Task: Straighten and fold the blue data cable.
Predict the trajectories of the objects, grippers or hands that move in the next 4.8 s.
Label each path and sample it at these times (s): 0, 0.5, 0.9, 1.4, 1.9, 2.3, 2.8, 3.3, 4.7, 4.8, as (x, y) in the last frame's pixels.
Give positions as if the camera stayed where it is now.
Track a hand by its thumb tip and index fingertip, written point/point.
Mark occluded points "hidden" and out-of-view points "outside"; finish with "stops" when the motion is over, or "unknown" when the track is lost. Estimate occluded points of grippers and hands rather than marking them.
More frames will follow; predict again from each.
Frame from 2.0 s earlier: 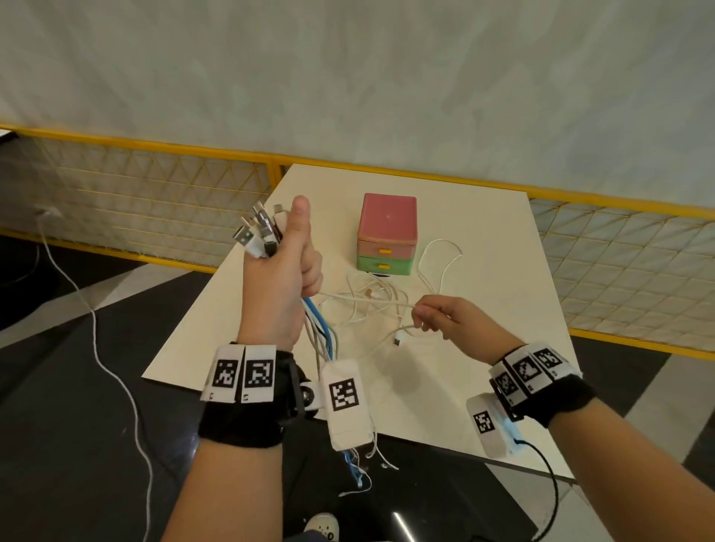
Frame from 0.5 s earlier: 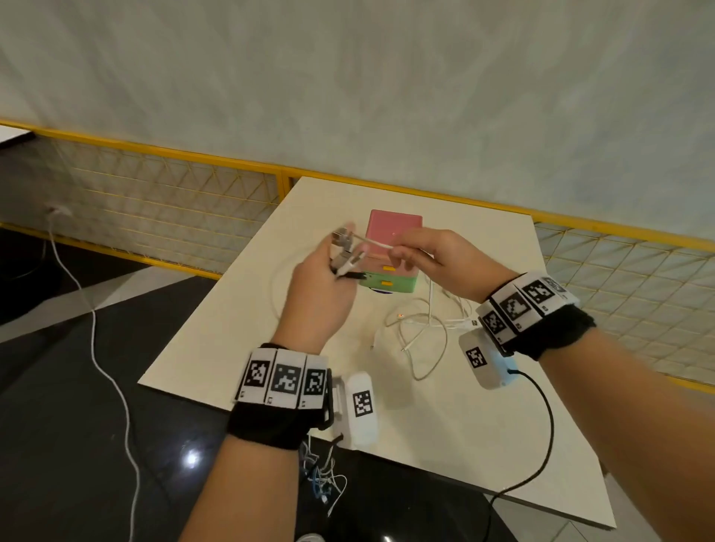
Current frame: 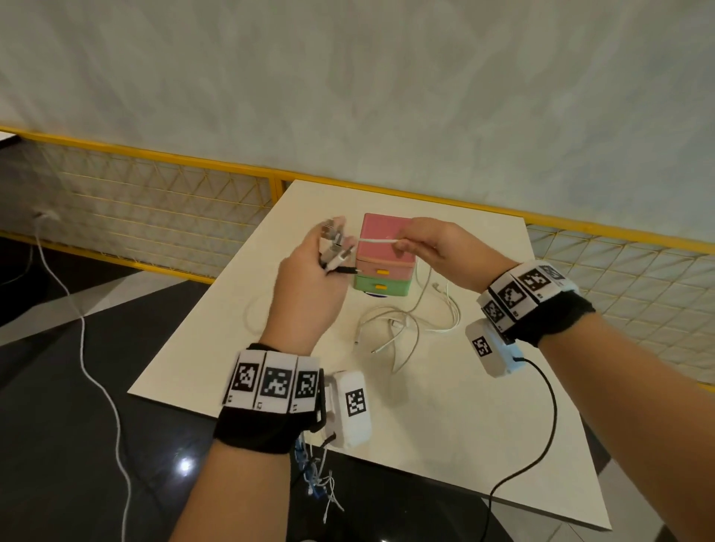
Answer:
bundle of blue, white and black cables: (312, 467) (315, 464) (318, 391) (299, 401) (342, 416) (345, 356) (336, 349) (322, 379) (363, 377) (367, 379)
white data cable: (380, 240) (400, 245) (439, 300) (399, 474) hidden hidden hidden hidden hidden hidden
white data cable: (391, 327) (391, 327) (391, 327) (391, 327) (391, 327) (391, 327) (391, 327) (391, 327) (407, 331) (401, 342)
left hand: (345, 243)/(348, 225) (340, 218)/(342, 242) (377, 267)/(376, 299) (351, 267)/(342, 334) (422, 316)/(385, 367) (358, 219)/(342, 295) (329, 182)/(325, 252) (356, 250)/(339, 302) (408, 280)/(414, 307) (407, 276)/(409, 305)
right hand: (398, 241)/(395, 252) (435, 258)/(419, 266) (430, 331)/(421, 292) (399, 446)/(383, 435) (348, 367)/(333, 363) (353, 394)/(353, 392) (353, 447)/(357, 442) (412, 387)/(402, 391) (412, 318)/(410, 325) (404, 325)/(402, 339)

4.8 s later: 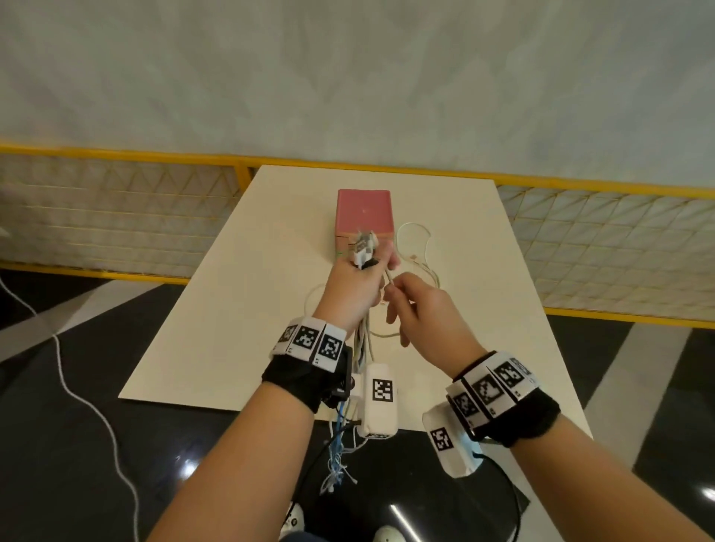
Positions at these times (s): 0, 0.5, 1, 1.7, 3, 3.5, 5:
bundle of blue, white and black cables: (361, 344) (312, 311) (321, 353) (320, 421) (314, 333) (306, 356) (338, 327)
white data cable: (390, 282) (380, 305) (393, 237) (407, 222) (395, 282) (383, 351) hidden
left hand: (388, 240)/(393, 268) (280, 157)/(310, 186) (370, 246)/(377, 271) (371, 232)/(390, 220) (317, 155)/(309, 216) (374, 242)/(372, 259) (361, 194)/(336, 243)
right hand: (390, 288)/(390, 302) (393, 310)/(396, 337) (400, 237)/(410, 254) (430, 220)/(438, 238) (433, 340)/(405, 345) (391, 423)/(375, 418) (350, 411)/(347, 402)

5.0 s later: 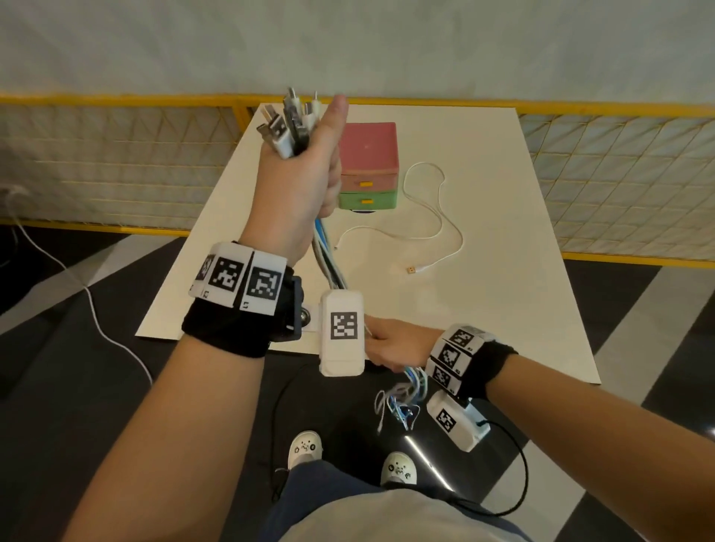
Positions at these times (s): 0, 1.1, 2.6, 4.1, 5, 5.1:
bundle of blue, white and black cables: (328, 259) (342, 270) (350, 309) (310, 313) (405, 322) (393, 296)
thin white data cable: (433, 215) (437, 214) (410, 228) (428, 221) hidden hidden
left hand: (340, 102)/(313, 160) (345, 157)/(335, 200) (405, 181)/(417, 184) (322, 155)/(330, 182) (418, 151)/(403, 122) (420, 134)/(408, 151)
right hand: (348, 345)/(346, 337) (434, 299)/(426, 288) (436, 225)/(433, 242) (422, 225)/(414, 244) (368, 231)/(374, 257) (366, 226)/(364, 256)

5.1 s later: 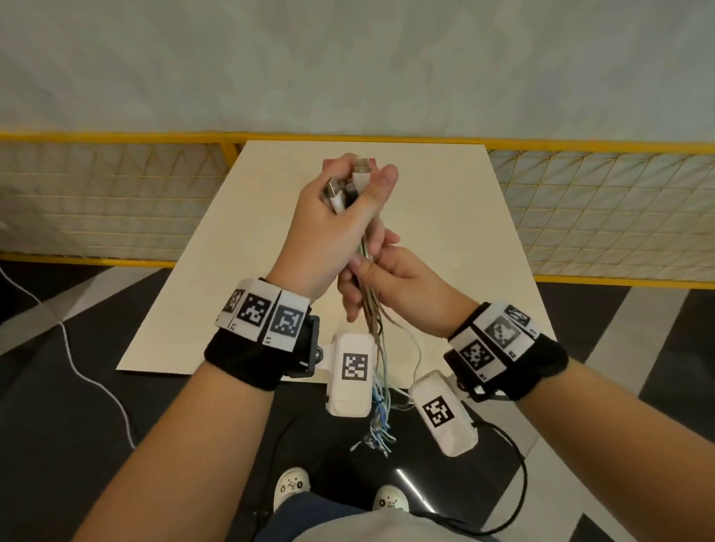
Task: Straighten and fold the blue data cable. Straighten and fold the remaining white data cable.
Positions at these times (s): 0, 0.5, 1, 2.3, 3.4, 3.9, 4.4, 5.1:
bundle of blue, white and black cables: (374, 318) (392, 323) (400, 310) (403, 307) (394, 297) (347, 242) (335, 249) (358, 223)
left hand: (393, 175)/(383, 189) (367, 124)/(378, 193) (415, 171)/(410, 154) (397, 190)/(393, 212) (348, 191)/(352, 191) (287, 167)/(293, 160) (323, 190)/(332, 190) (366, 228)/(363, 230)
right hand: (348, 255)/(347, 282) (357, 226)/(359, 251) (381, 202)/(380, 230) (364, 234)/(368, 248) (365, 250)/(364, 277) (355, 254)/(369, 282) (348, 250)/(355, 270) (361, 233)/(355, 232)

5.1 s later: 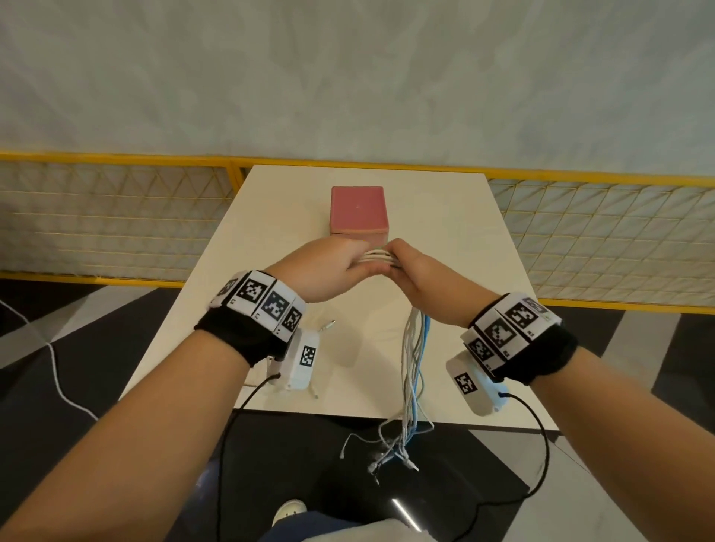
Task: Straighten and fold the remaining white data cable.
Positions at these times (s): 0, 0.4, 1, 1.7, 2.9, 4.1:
bundle of blue, white and black cables: (380, 257) (352, 185) (320, 142) (362, 246) (370, 255) (351, 249)
left hand: (389, 262)/(383, 263) (315, 112)/(310, 154) (239, 77)/(243, 117) (354, 216)/(356, 227) (360, 260)/(351, 265) (332, 255)/(339, 244)
right hand: (384, 267)/(378, 266) (358, 259)/(357, 262) (391, 245)/(394, 253) (365, 248)/(354, 194) (389, 254)/(385, 256) (355, 257)/(350, 259)

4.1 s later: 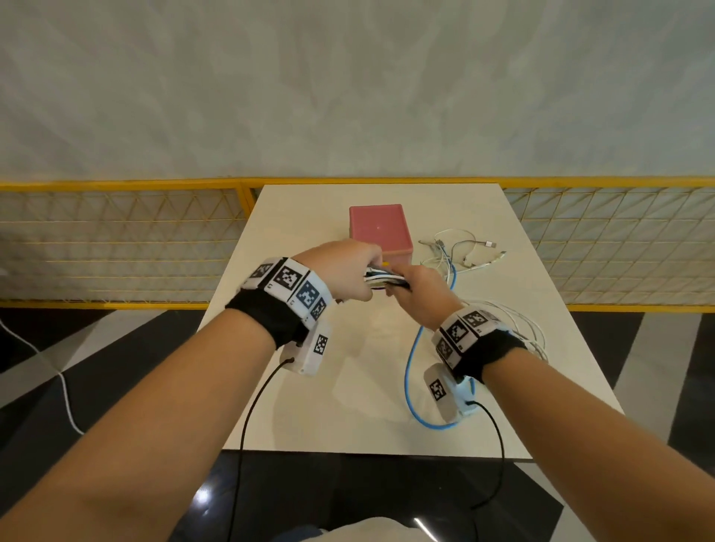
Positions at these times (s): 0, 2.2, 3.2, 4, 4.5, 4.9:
bundle of blue, white and black cables: (387, 279) (430, 336) (429, 312) (403, 239) (400, 252) (373, 259)
left hand: (368, 288)/(375, 276) (459, 262)/(431, 281) (409, 304)/(404, 270) (415, 260)/(421, 251) (409, 244)/(405, 241) (376, 211)/(381, 248)
right hand: (389, 286)/(383, 289) (397, 290)/(400, 290) (390, 283)/(394, 299) (418, 242)/(402, 268) (393, 240)/(371, 243) (372, 294)/(368, 310)

